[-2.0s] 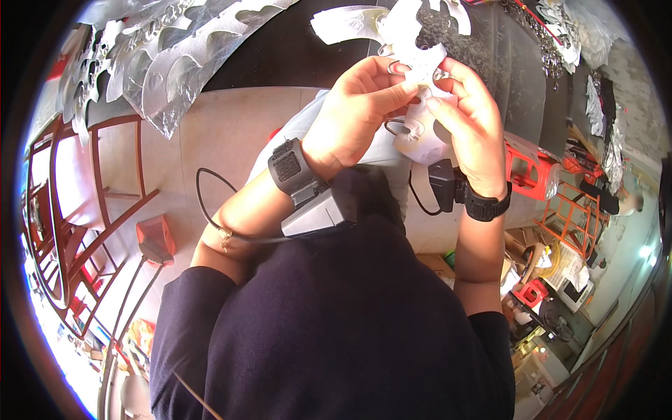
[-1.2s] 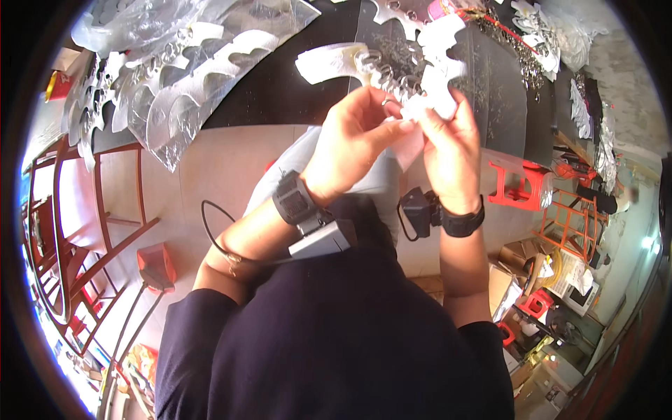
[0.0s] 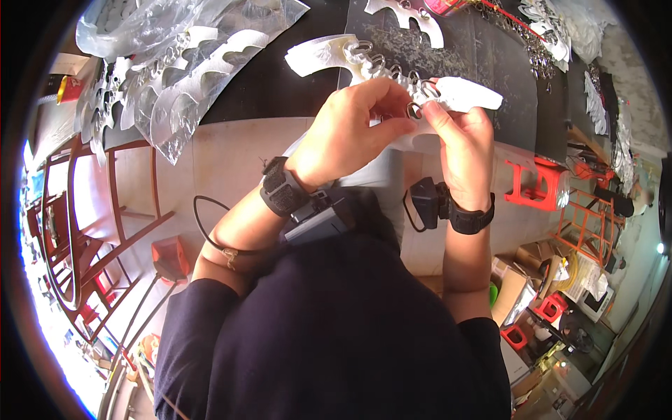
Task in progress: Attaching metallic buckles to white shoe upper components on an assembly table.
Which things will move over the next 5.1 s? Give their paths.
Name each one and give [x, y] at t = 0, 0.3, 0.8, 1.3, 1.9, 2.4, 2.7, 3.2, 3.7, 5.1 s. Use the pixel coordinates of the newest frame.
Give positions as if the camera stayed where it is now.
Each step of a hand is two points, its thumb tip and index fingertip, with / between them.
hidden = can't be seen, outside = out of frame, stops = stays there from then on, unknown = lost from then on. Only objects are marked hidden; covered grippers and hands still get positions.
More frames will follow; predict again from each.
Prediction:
white shoe upper piece with metal buckles: [422, 122] [410, 115] [410, 135] [416, 109] [405, 129] [390, 124] [392, 127] [386, 122] [381, 117] [389, 100]
left hand: [410, 118]/[404, 106] [407, 95]/[397, 94] [398, 101]/[397, 86] [402, 103]/[389, 81] [394, 114]/[377, 82] [378, 113]/[367, 88] [389, 121]/[371, 91] [371, 97]/[375, 101] [371, 95]/[368, 105] [359, 102]/[375, 105]
right hand: [433, 99]/[430, 88] [426, 110]/[429, 80] [422, 119]/[417, 85] [414, 115]/[416, 81] [411, 127]/[392, 98] [415, 123]/[407, 90] [396, 127]/[395, 94] [404, 123]/[397, 95] [383, 122]/[389, 87] [402, 80]/[393, 77]

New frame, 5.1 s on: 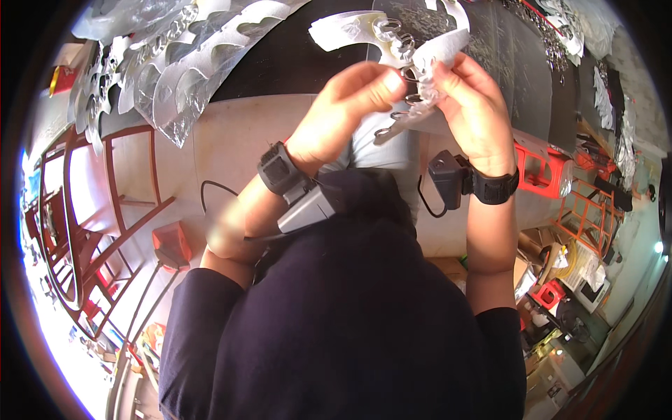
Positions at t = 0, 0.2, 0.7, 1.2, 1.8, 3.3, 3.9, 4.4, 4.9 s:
white shoe upper piece with metal buckles: [426, 82] [424, 90] [434, 88] [431, 78] [437, 57] [543, 88] stops
white shoe upper piece with metal buckles: [391, 48] [391, 48] [391, 48] [391, 48] [391, 48] [423, 61] [445, 48] [438, 68] [437, 80]
left hand: [394, 81]/[407, 85] [413, 92]/[416, 92] [417, 72]/[430, 82] [419, 71]/[429, 65] [425, 82]/[421, 65] [368, 46]/[361, 32] [364, 41]/[364, 36] [426, 91]/[424, 75] [429, 83]/[435, 80]
right hand: [438, 62]/[427, 58] [453, 51]/[438, 35] [435, 105]/[436, 65] [442, 85]/[438, 53] [429, 103]/[437, 61] [520, 90]/[529, 69] [464, 53]/[459, 46] [439, 75]/[436, 60] [449, 75]/[443, 66]

